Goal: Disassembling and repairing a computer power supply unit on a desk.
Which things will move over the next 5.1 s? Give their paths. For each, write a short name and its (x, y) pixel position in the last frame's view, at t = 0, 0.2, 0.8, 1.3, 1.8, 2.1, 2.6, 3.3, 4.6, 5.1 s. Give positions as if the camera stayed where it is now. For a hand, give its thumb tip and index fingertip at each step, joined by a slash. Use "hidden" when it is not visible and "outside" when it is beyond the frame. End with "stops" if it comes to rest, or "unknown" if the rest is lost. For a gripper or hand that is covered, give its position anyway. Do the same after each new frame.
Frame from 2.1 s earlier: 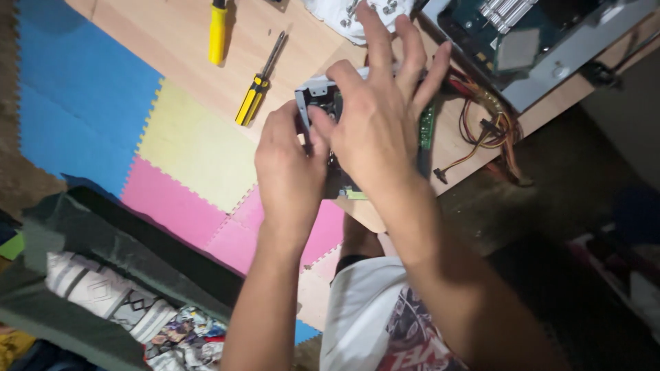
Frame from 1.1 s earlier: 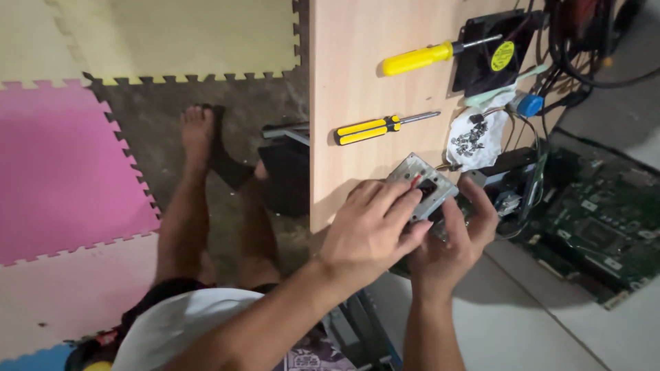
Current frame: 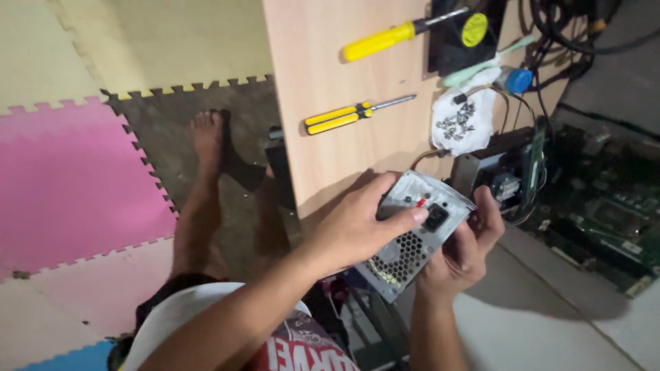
open metal power supply unit: (415, 233) (429, 236) (452, 241) (460, 243) (451, 242) (454, 243) (454, 242) (453, 244) (470, 226) (428, 213)
red-handled cutting pliers: outside outside outside outside outside outside outside outside outside (555, 82)
left hand: (420, 210)/(405, 176) (443, 228)/(424, 193) (465, 249)/(448, 211) (479, 254)/(464, 217) (469, 258)/(457, 208) (471, 258)/(460, 206) (467, 258)/(455, 205) (464, 260)/(456, 206) (459, 250)/(470, 184) (401, 208)/(396, 158)
right hand: (423, 221)/(446, 207) (431, 228)/(455, 217) (470, 259)/(479, 242) (482, 261)/(488, 250) (474, 262)/(474, 252) (464, 263)/(461, 251) (466, 265)/(462, 255) (462, 269)/(471, 253) (496, 251)/(513, 226) outside

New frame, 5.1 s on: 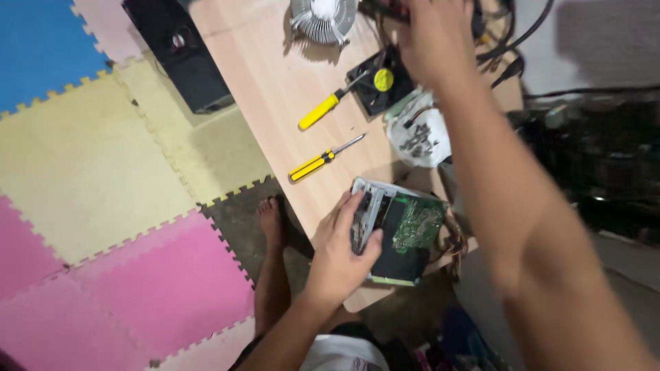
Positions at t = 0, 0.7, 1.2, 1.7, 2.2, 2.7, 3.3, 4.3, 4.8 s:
open metal power supply unit: (397, 232) (411, 239) (416, 227) (414, 228) (410, 227) (413, 226) (415, 235) (411, 235) (412, 241)
red-handled cutting pliers: (502, 98) (559, 222) (501, 246) (493, 247) (489, 244) (476, 257) (503, 271) (516, 262) (529, 75)
left hand: (374, 233)/(356, 195) (377, 218)/(371, 201) (382, 211)/(374, 205) (384, 212)/(374, 209) (379, 227)/(374, 201) (376, 227)/(373, 198) (375, 230)/(373, 202) (372, 228)/(368, 205) (371, 230)/(367, 206)
right hand: (420, 31)/outside (503, 222)/(576, 191) (449, 275)/(504, 243) (430, 274)/(494, 251) (436, 267)/(493, 243) (415, 288)/(475, 252) (436, 286)/(501, 259) (444, 289)/(519, 260) (494, 117)/(490, 106)

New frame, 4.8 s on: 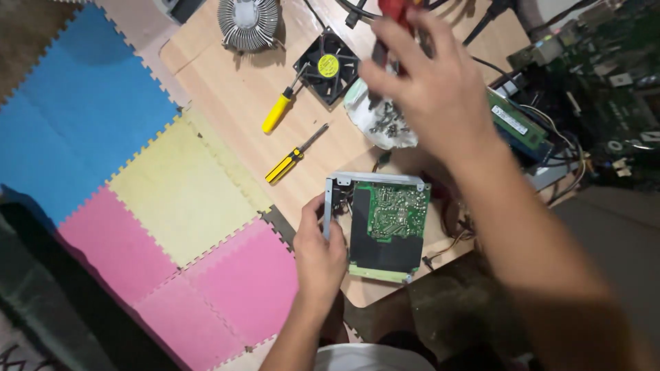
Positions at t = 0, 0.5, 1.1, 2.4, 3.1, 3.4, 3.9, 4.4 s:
open metal power supply unit: (377, 225) (376, 218) (359, 204) (397, 210) (396, 220) (400, 218) (401, 218) (393, 220)
left hand: (330, 220)/(323, 196) (333, 211)/(325, 194) (353, 229)/(333, 199) (397, 209)/(408, 198) (405, 234)/(412, 214) (409, 231)/(414, 209) (407, 222)/(417, 211) (400, 226)/(407, 209)

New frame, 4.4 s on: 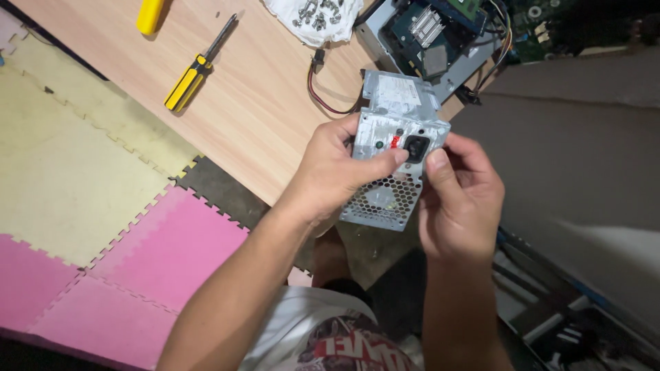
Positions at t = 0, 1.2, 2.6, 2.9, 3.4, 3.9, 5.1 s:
open metal power supply unit: (396, 149) (392, 152) (371, 148) (382, 133) (328, 137) (187, 251) (328, 151)
yellow screwdriver with black stripes: (198, 70) (198, 70) (198, 70) (198, 70) (207, 58) (188, 190) (242, 184)
left hand: (403, 156)/(405, 133) (398, 158)/(400, 135) (288, 148)/(282, 120) (312, 162)/(294, 130) (292, 161)/(271, 149) (183, 196)/(173, 173) (229, 206)/(220, 194)
right hand: (437, 154)/(437, 136) (429, 158)/(433, 137) (331, 157)/(327, 125) (334, 153)/(325, 124) (181, 116)/(157, 103) (168, 220)/(114, 201) (317, 176)/(323, 135)

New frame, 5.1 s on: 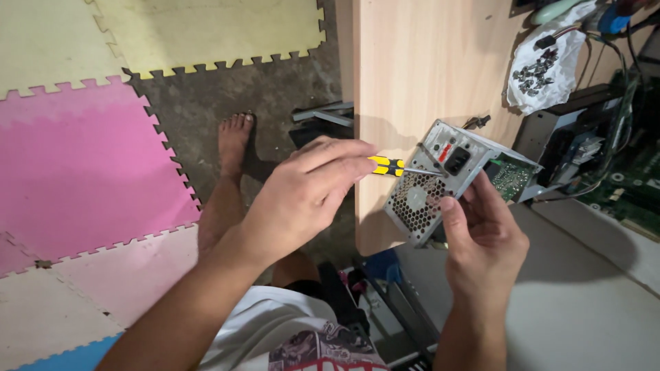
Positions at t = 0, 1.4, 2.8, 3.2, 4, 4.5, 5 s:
open metal power supply unit: (459, 180) (461, 180) (462, 180) (463, 183) (467, 182) (533, 181) (525, 195)
yellow screwdriver with black stripes: (394, 168) (395, 162) (397, 181) (397, 182) (390, 176) (385, 175) (375, 181)
left hand: (357, 179)/(370, 164) (396, 175)/(383, 133) (394, 191)/(391, 176) (392, 193)/(385, 175) (389, 181)/(375, 172) (391, 178)/(378, 185) (383, 181)/(373, 190)
right hand: (450, 200)/(475, 166) (444, 200)/(466, 170) (451, 195)/(469, 179) (453, 193)/(468, 175) (449, 193)/(465, 176) (448, 203)/(480, 175) (451, 216)/(495, 185)

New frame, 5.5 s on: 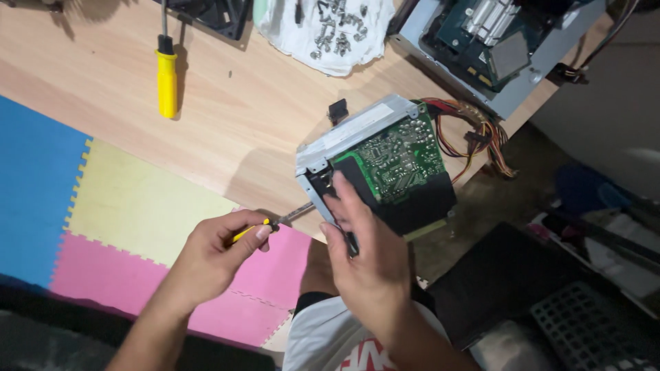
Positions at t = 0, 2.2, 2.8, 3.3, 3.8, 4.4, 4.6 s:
open metal power supply unit: (377, 170) (311, 213) (303, 213) (343, 222) (342, 233) (346, 225) (334, 234)
yellow screwdriver with black stripes: (265, 226) (189, 140) stops
left hand: (267, 233)/(280, 231) (291, 243)/(234, 229) (270, 58)/(277, 14) (282, 39)/(282, 16) (277, 41)/outside (294, 43)/outside (279, 34)/outside
right hand: (326, 225)/(343, 173) (444, 14)/(431, 9) (325, 115)/(319, 88) (327, 132)/(318, 102) (333, 147)/(319, 113) (335, 146)/(319, 115) (332, 141)/(319, 110)

